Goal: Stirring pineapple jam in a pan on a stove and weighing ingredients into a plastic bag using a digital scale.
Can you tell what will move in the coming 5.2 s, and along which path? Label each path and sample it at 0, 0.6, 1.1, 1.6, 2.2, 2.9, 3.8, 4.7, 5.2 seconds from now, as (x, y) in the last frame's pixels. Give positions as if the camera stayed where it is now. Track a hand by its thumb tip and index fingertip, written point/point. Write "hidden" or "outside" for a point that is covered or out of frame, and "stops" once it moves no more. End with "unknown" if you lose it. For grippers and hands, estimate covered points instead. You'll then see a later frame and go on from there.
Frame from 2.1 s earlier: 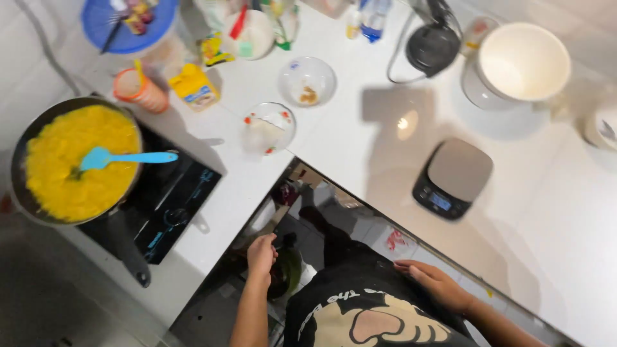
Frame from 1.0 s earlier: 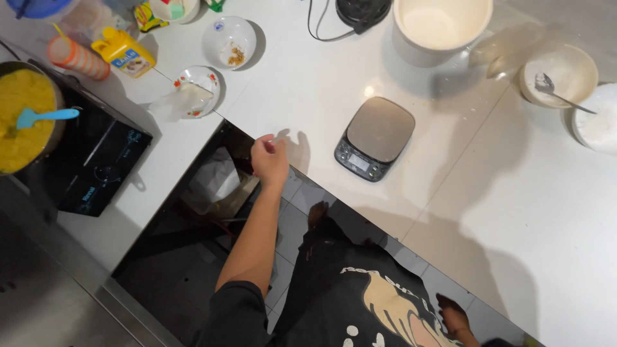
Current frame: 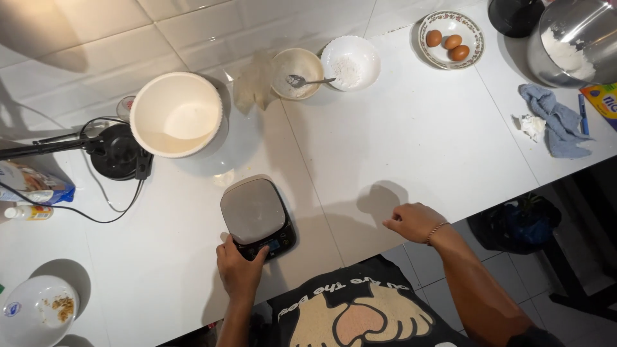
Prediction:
digital kitchen scale: (257, 217) (313, 180) (310, 181) (309, 183) stops
left hand: (266, 250)/(232, 235) (326, 209)/(296, 200) (339, 209)/(302, 193) (465, 194)/(434, 171) (441, 296)/(424, 292) outside outside outside outside
right hand: (385, 221)/(397, 229) (425, 229)/(420, 214) (479, 313)/(474, 306) (535, 308)/(537, 306) (608, 305)/(606, 317) (583, 328)/(589, 335) outside unknown

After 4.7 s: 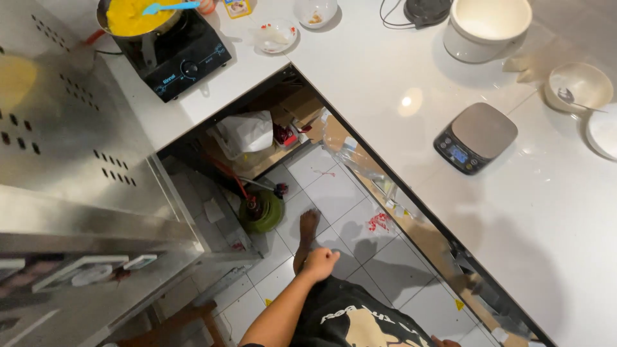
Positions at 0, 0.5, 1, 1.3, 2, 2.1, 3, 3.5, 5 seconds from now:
large white plastic bowl: (487, 23) (487, 23) (487, 23) (487, 23) (487, 23) (487, 23) (526, 117) (519, 114) (519, 104)
small clear plastic bag: (268, 38) (268, 38) (275, 18) (271, 11) (279, 23) (283, 19) (301, 11) (298, 18) (357, 29)
left hand: (339, 253)/(328, 262) (279, 47)/(257, 58) (266, 18)/(267, 13) (266, 20)/(255, 1) (272, 23)/(269, 28) (275, 20)/(272, 22) (292, 10)/(288, 13) (290, 21)/(286, 23) (345, 32)/(339, 36)

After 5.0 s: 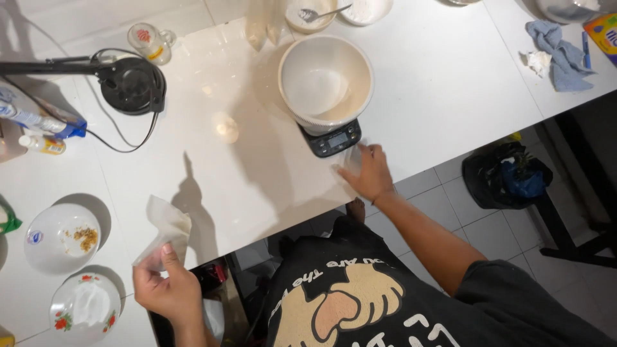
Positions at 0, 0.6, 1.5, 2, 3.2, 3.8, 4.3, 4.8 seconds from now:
small clear plastic bag: (167, 229) (390, 135) (391, 41) (326, 70) (334, 71) outside stops
small clear plastic bag: (257, 29) (257, 29) (257, 29) (257, 29) (257, 9) (256, 10) outside (394, 30)
left hand: (165, 246)/(166, 255) (415, 127)/(396, 129) (263, 200)/(261, 203) (239, 198)/(236, 201) (259, 25)/(241, 4) (244, 18)/(244, 19) outside (371, 22)/(342, 10)
right hand: (336, 172)/(355, 146) (403, 130)/(398, 135) (424, 23)/(411, 28) (341, 51)/(344, 50) (358, 57)/(359, 64) outside/(427, 8) outside (397, 28)/(380, 38)

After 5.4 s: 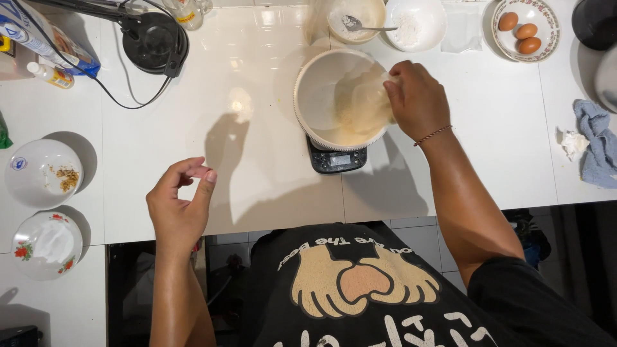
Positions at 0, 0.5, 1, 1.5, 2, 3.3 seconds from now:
small clear plastic bag: (366, 101) (342, 96) (343, 99) (373, 82) (478, 11) (469, 19)
small clear plastic bag: (316, 23) (316, 23) (316, 23) (316, 23) (315, 1) (340, 100)
left hand: (210, 172)/(203, 161) (203, 179)/(197, 170) (215, 169)/(208, 160) (283, 36)/(278, 26) (322, 6)/(318, 0) (247, 127)/(240, 126)
right hand: (391, 83)/(395, 75) (364, 91)/(356, 76) (357, 90)/(363, 90) (395, 75)/(397, 78) (498, 28)/(527, 45) (353, 95)/(358, 86)

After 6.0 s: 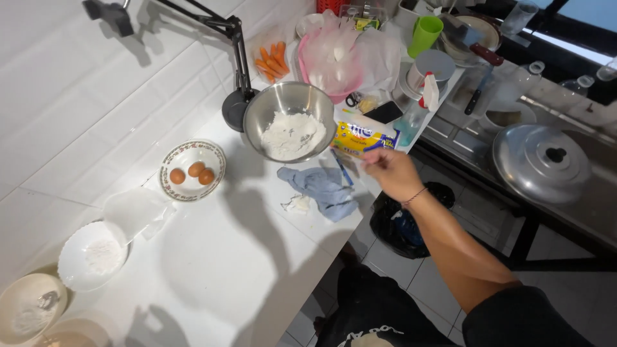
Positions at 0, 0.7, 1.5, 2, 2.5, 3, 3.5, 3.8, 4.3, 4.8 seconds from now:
small clear plastic bag: hidden (327, 66) (320, 58) (327, 50) (344, 24) (332, 205) outside outside outside outside
right hand: (365, 166)/(361, 159) (333, 73)/(331, 70) (321, 44)/(321, 44) (336, 34)/(322, 33) (343, 7)/(341, 21) (336, 166)/(325, 175) outside outside outside outside

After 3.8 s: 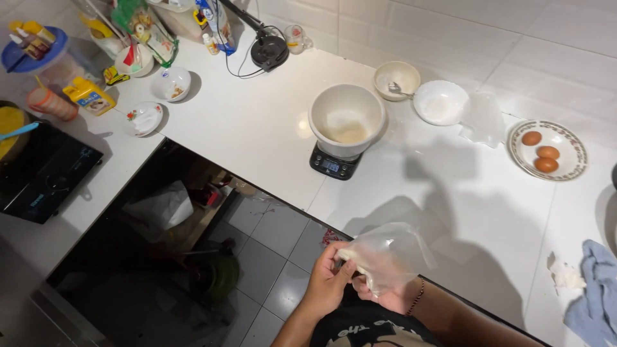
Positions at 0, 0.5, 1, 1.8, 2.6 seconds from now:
small clear plastic bag: (386, 256) (353, 191) (386, 124) (339, 105) (345, 111)
left hand: (354, 261)/(356, 253) (303, 170)/(305, 161) (245, 128)/(248, 124) (218, 124)/(222, 120) (210, 122)/(214, 119)
right hand: (367, 251)/(350, 263) (336, 182)/(318, 185) (407, 118)/(404, 117) (350, 96)/(361, 93) (349, 112)/(360, 106)

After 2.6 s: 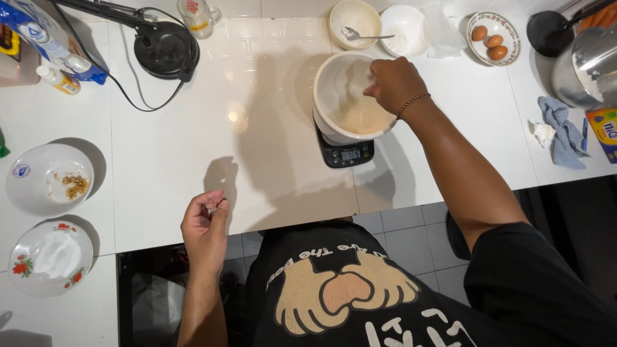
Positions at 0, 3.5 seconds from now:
left hand: (225, 205)/(224, 197) (614, 108)/(612, 104)
right hand: (367, 94)/(373, 81) outside

